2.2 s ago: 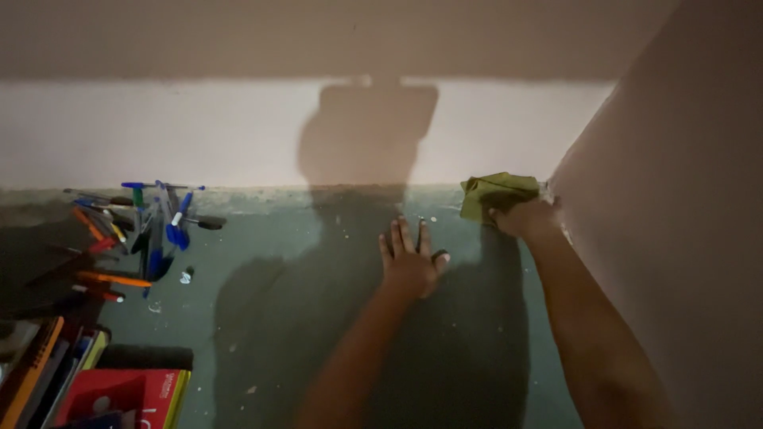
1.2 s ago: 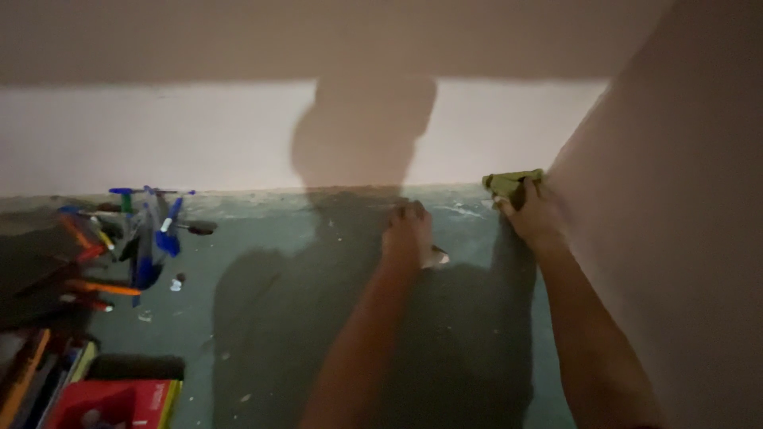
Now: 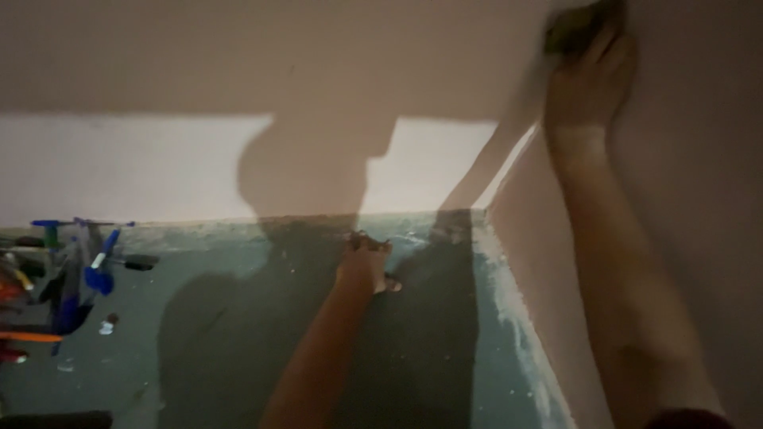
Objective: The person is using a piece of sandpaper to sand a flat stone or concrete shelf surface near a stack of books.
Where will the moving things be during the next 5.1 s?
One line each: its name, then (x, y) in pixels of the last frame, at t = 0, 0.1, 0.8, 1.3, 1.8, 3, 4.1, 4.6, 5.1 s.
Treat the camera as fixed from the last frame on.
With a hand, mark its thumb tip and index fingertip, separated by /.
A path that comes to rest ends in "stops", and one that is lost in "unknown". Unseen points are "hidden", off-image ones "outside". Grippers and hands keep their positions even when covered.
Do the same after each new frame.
olive green sandpaper sheet: (582, 30) (574, 44) (544, 95) (539, 106) (514, 170) (493, 204) (487, 229) (512, 302) (488, 237)
left hand: (398, 292)/(386, 240) (398, 293)/(386, 240) (408, 277)/(394, 229) (536, 118)/(553, 88) (488, 203)/(516, 161) (481, 219)/(484, 202) (470, 258)/(474, 249) (493, 299)/(490, 290) (471, 252)/(478, 247)
right hand: (568, 68)/(594, 40) (561, 75)/(591, 49) (533, 140)/(540, 122) (518, 144)/(531, 122) (503, 197)/(511, 171) (494, 227)/(502, 210) (495, 253)/(500, 243) (496, 304)/(502, 259) (513, 292)/(524, 272)

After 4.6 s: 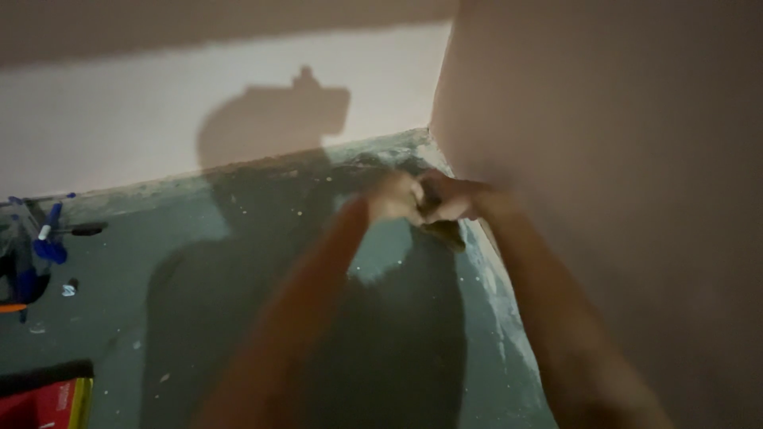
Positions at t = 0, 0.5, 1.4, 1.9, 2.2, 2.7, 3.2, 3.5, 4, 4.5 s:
olive green sandpaper sheet: (436, 220) (410, 167) (418, 155) (343, 166) (266, 193) (359, 172) (416, 163) (414, 159) (416, 155) (420, 165)
left hand: (419, 220)/(417, 213) (395, 182)/(401, 177) (444, 180)/(432, 153) (350, 187)/(335, 163) (284, 204)/(269, 188) (374, 187)/(365, 166) (413, 172)/(408, 163) (415, 173)/(404, 151) (404, 182)/(415, 152) (411, 193)/(420, 167)
right hand: (422, 224)/(425, 186) (438, 213)/(447, 195) (443, 288)/(445, 259) (456, 286)/(468, 264) (461, 286)/(472, 259) (458, 205)/(455, 193) (426, 179)/(411, 147) (418, 195)/(412, 154) (414, 179)/(422, 152) (421, 201)/(428, 171)

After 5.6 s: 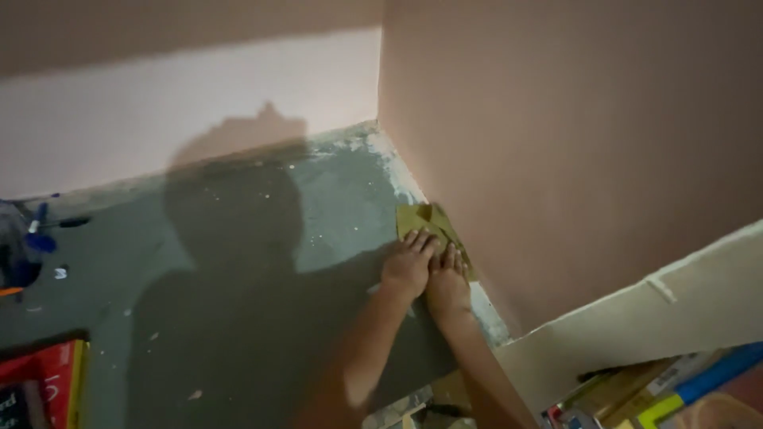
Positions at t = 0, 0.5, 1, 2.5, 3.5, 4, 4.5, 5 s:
olive green sandpaper sheet: (430, 236) (462, 306) (464, 369) (349, 263) (318, 189) (230, 196) (181, 227) (242, 251)
left hand: (426, 256)/(433, 237) (453, 343)/(465, 316) outside/(445, 402) (338, 260)/(327, 234) (262, 202)/(248, 185) (208, 195)/(198, 183) (198, 221)/(172, 199) (268, 239)/(237, 215)
right hand: (433, 274)/(439, 245) (470, 356)/(470, 321) (476, 407)/(477, 408) (311, 289)/(317, 238) (288, 186)/(295, 163) (198, 207)/(206, 175) (138, 260)/(141, 215) (187, 281)/(192, 241)

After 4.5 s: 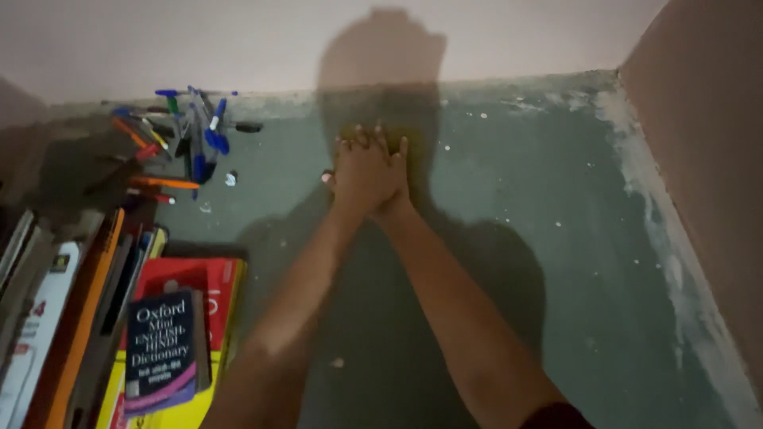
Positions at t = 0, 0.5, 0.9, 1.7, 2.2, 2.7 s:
olive green sandpaper sheet: (379, 161) (444, 207) (545, 266) outside outside outside
left hand: (399, 158)/(375, 126) (469, 197)/(441, 160) (585, 269)/(555, 214) outside/(453, 392) outside outside/(391, 384)
right hand: (334, 187)/(344, 138) (388, 229)/(401, 183) (430, 293)/(447, 245) outside/(396, 421) outside outside

